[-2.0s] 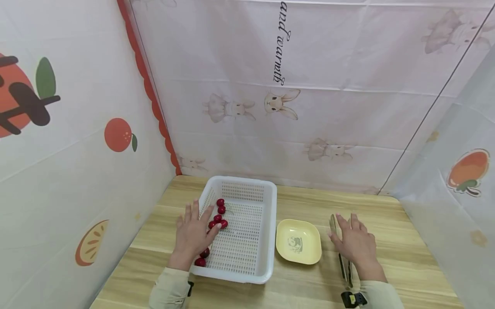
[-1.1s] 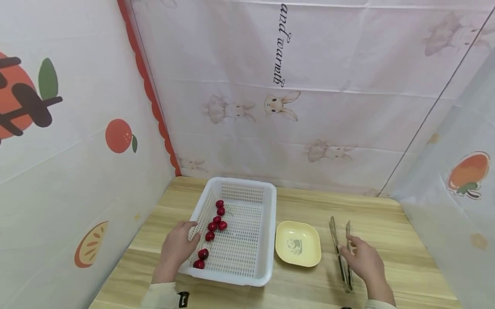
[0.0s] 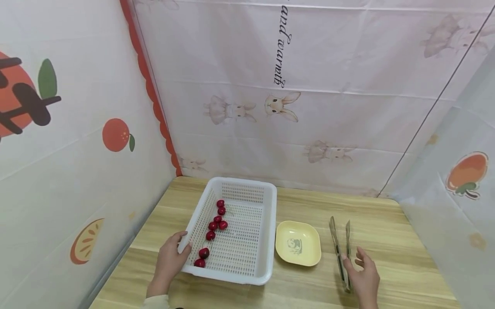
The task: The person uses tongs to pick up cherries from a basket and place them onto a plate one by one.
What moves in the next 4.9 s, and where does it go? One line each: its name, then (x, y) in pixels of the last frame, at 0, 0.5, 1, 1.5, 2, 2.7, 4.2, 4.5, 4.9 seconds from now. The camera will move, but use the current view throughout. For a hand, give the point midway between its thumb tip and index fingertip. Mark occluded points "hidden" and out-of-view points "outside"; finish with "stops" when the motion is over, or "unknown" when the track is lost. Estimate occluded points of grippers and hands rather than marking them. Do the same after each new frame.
metal tongs: (343, 252) (343, 252) (343, 252) (343, 251) (344, 250) (344, 248) (340, 238) (337, 237) (327, 231)
right hand: (348, 252) (347, 262) (344, 268) (341, 275) (345, 272) (350, 266) (345, 254) (342, 252) (335, 246)

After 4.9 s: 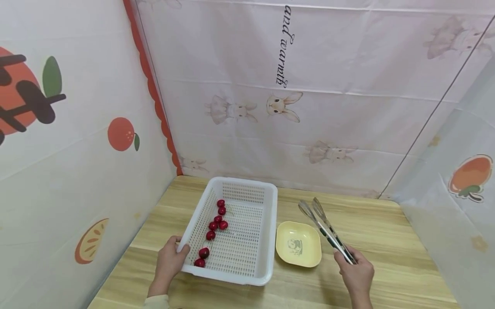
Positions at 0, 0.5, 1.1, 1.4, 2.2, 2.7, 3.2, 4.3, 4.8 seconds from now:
metal tongs: (329, 232) (315, 231) (298, 229) (288, 228) (273, 224) (265, 224) (257, 221) (244, 222) (241, 223)
right hand: (336, 248) (324, 248) (307, 243) (299, 243) (285, 233) (276, 230) (269, 223) (252, 224) (250, 228)

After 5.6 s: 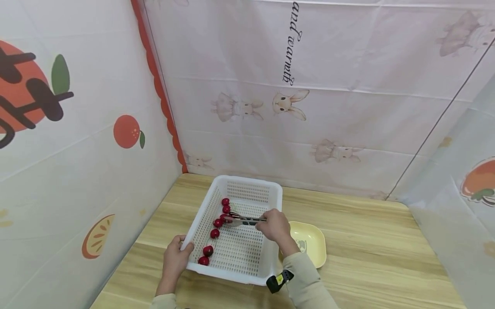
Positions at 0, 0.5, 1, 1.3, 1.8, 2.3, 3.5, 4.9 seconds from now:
metal tongs: (244, 220) (246, 220) (255, 221) (260, 222) (271, 224) (283, 226) (313, 236) (315, 247)
red cherry: (228, 219) (229, 218) (236, 217) (240, 218) (250, 216) (261, 214) (288, 218) (296, 232)
right hand: (255, 224) (256, 224) (267, 227) (271, 230) (282, 232) (293, 237) (325, 250) (325, 261)

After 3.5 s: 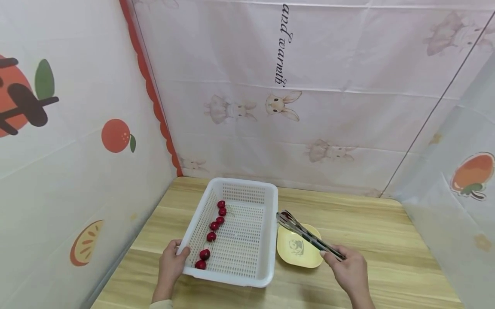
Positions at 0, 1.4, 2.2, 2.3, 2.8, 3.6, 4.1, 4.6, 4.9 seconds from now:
metal tongs: (309, 236) (312, 246) (314, 242) (314, 241) (315, 232) (300, 221) (284, 223) (273, 231) (266, 235)
red cherry: (284, 219) (292, 233) stops
right hand: (321, 249) (322, 260) (326, 257) (327, 255) (326, 244) (312, 233) (298, 234) (288, 238) (280, 239)

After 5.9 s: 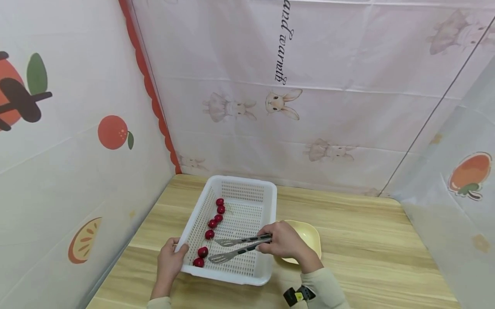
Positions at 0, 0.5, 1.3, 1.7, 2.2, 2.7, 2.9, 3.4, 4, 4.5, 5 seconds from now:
metal tongs: (241, 245) (231, 246) (219, 250) (215, 251) (214, 250) (213, 250) (211, 251) (212, 247) (217, 246) (226, 243) (240, 239)
red cherry: (199, 263) (199, 263) (199, 263) (199, 263) (199, 263) (199, 260) (199, 259) (199, 253) (204, 253) (210, 248) (219, 245)
right hand: (255, 244) (245, 242) (229, 246) (226, 247) (227, 245) (225, 244) (224, 246) (226, 240) (232, 238) (243, 238) (254, 237)

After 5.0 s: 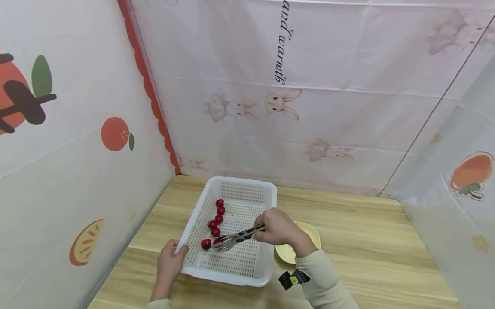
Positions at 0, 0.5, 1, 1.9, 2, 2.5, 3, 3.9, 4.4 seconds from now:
metal tongs: (239, 237) (251, 231) (265, 225) (295, 227) (299, 227) (316, 232) (324, 236) (325, 243) (327, 243)
red cherry: (218, 243) (228, 233) (238, 224) (265, 219) (268, 219) (286, 222) (297, 227) (300, 235) (299, 234)
right hand: (253, 235) (264, 231) (278, 228) (310, 233) (314, 234) (329, 239) (338, 244) (336, 250) (339, 250)

